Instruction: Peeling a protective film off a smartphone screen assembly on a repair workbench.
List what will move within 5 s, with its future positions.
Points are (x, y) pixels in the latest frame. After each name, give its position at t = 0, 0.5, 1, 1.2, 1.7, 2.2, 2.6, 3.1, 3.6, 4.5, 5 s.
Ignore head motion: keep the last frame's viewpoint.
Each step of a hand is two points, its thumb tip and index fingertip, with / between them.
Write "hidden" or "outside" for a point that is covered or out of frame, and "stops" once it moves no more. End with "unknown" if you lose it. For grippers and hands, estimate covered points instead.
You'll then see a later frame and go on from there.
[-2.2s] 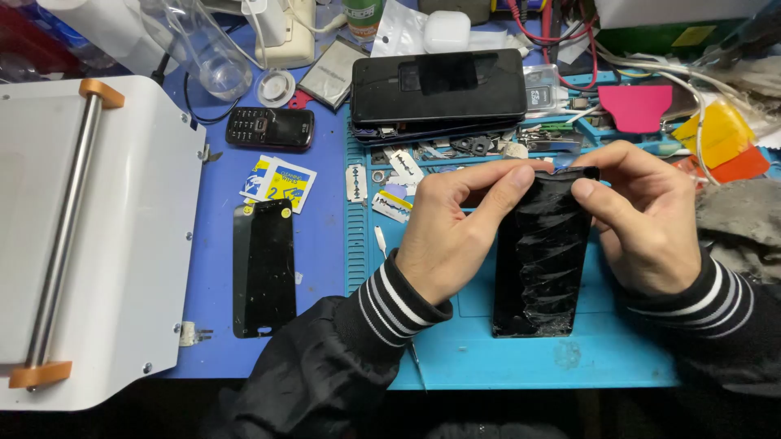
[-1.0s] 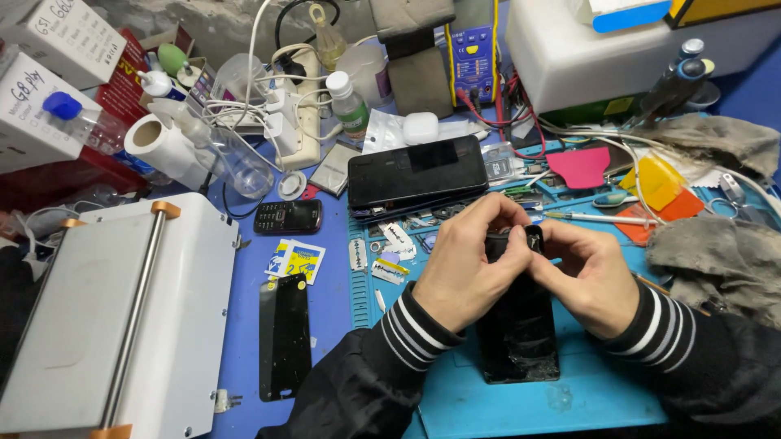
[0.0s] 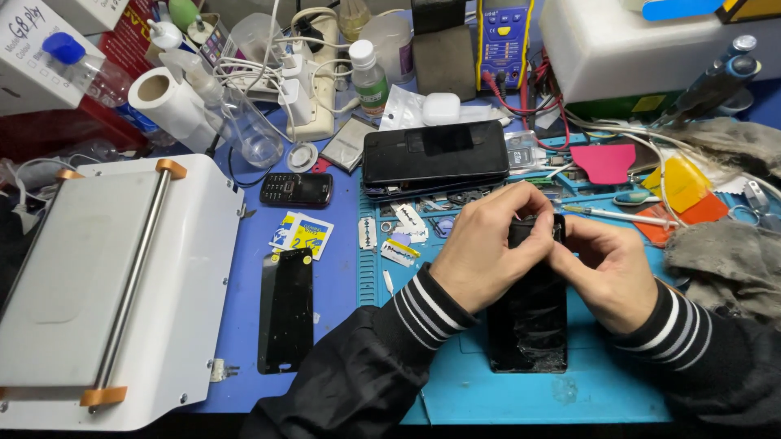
left hand: (550, 219)/(544, 223) (549, 217)/(545, 222) (553, 217)/(548, 225) (546, 224)/(549, 221) (541, 220)/(544, 222) (546, 222)/(536, 229) (524, 199)/(538, 222) (529, 209)/(528, 223) (541, 219)/(528, 230) (536, 230)/(536, 227) (540, 224)/(523, 235)
right hand: (545, 245)/(543, 252) (546, 246)/(542, 248) (542, 245)/(548, 257) (545, 248)/(544, 251) (542, 250)/(539, 249) (546, 250)/(546, 257) (543, 251)/(532, 228) (540, 251)/(532, 247) (544, 252)/(542, 256) (545, 252)/(542, 255) (546, 253)/(537, 235)

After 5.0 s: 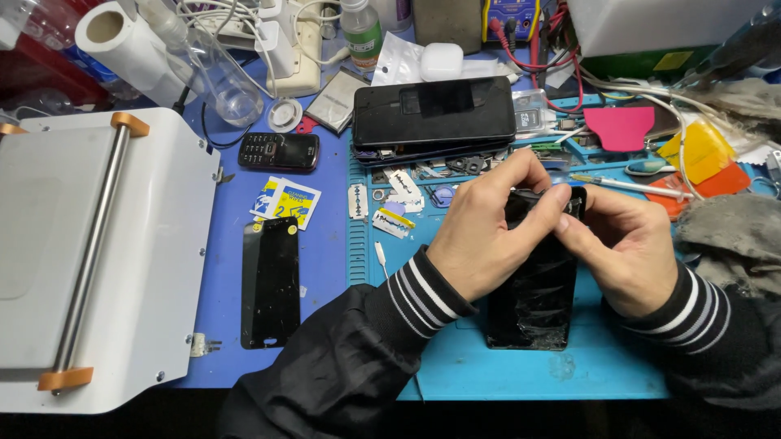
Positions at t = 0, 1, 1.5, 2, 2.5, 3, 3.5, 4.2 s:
left hand: (562, 190)/(540, 202) (565, 197)/(551, 198) (549, 191)/(555, 192) (559, 189)/(543, 194) (571, 193)/(555, 194) (557, 185)/(544, 196) stops

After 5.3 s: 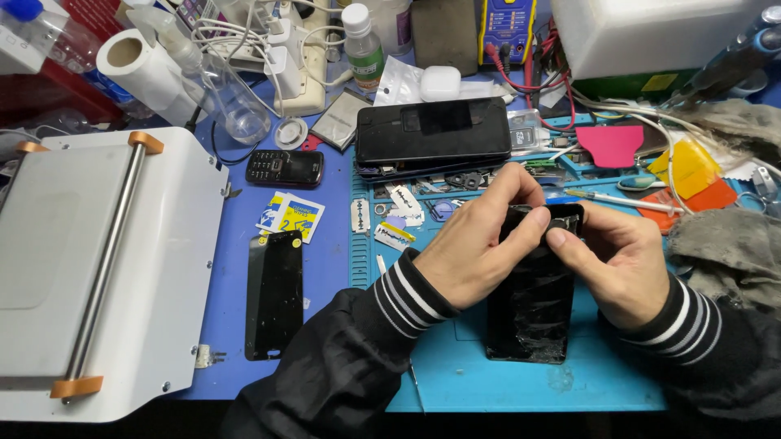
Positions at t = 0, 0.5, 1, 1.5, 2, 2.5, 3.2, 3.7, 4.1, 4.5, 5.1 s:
left hand: (545, 214)/(539, 210) (546, 213)/(527, 210) (521, 195)/(531, 207) (521, 202)/(518, 206) (532, 213)/(512, 216) (535, 208)/(515, 214) (529, 206)/(508, 204) (511, 199)/(506, 205) (515, 185)/(506, 201) (506, 202)/(509, 199) (523, 201)/(503, 205)

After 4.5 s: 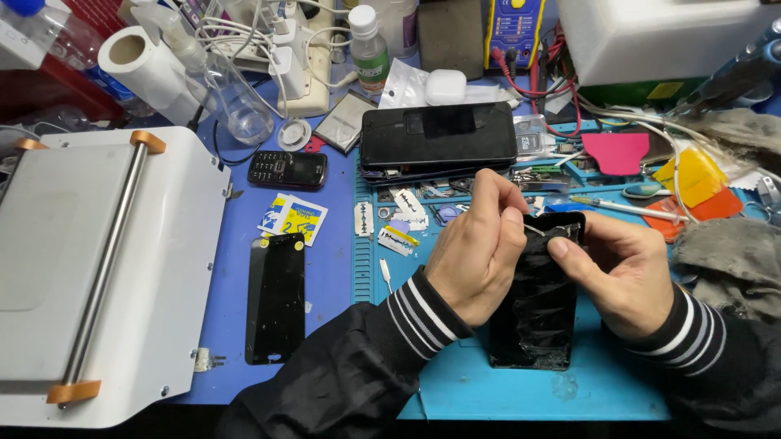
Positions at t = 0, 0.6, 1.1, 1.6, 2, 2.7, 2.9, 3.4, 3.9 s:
left hand: (514, 212)/(516, 209) (530, 211)/(509, 214) (518, 213)/(520, 227) (519, 218)/(520, 214) (527, 211)/(516, 217) (492, 191)/(505, 219) (520, 213)/(511, 219) (512, 218)/(512, 216) (481, 208)/(504, 218)

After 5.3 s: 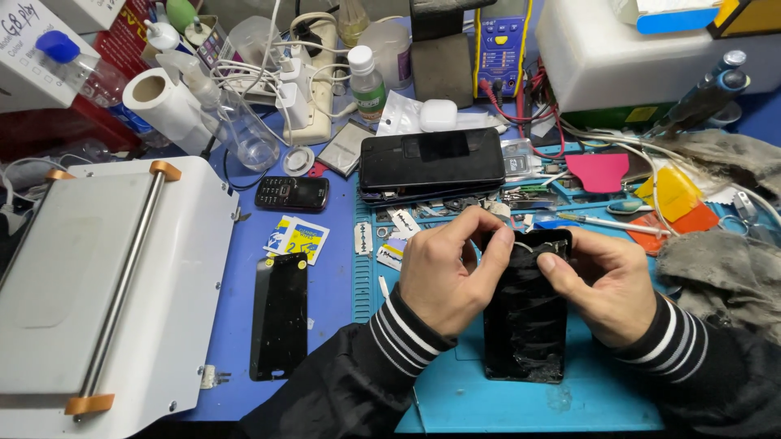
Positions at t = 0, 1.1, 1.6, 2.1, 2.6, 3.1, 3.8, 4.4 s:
left hand: (508, 233)/(503, 243) (502, 233)/(502, 239) (483, 249)/(498, 239) (498, 230)/(493, 238) (472, 224)/(502, 230) (491, 247)/(507, 230) (476, 243)/(502, 221) (510, 237)/(519, 236)

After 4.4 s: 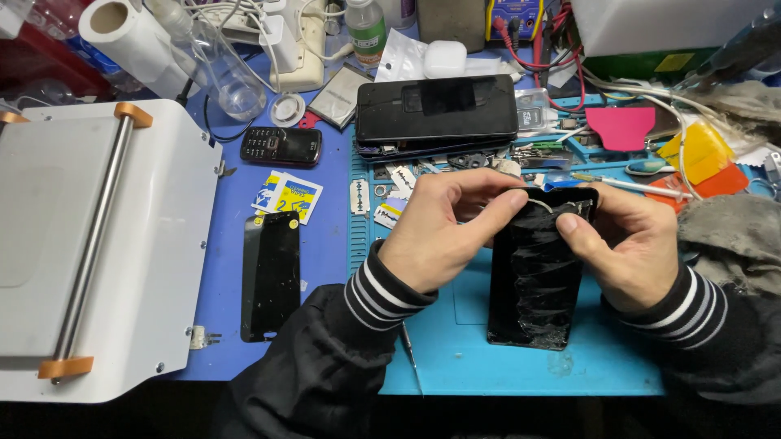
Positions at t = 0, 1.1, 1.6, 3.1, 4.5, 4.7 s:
left hand: (524, 197)/(533, 196) (513, 175)/(546, 198) (539, 203)/(546, 201) (536, 196)/(541, 205) (535, 213)/(545, 202) (536, 213)/(546, 201)
right hand: (564, 218)/(552, 201) (571, 224)/(561, 200) (575, 223)/(563, 204) (572, 224)/(561, 200) (588, 196)/(571, 211) (590, 205)/(570, 203)

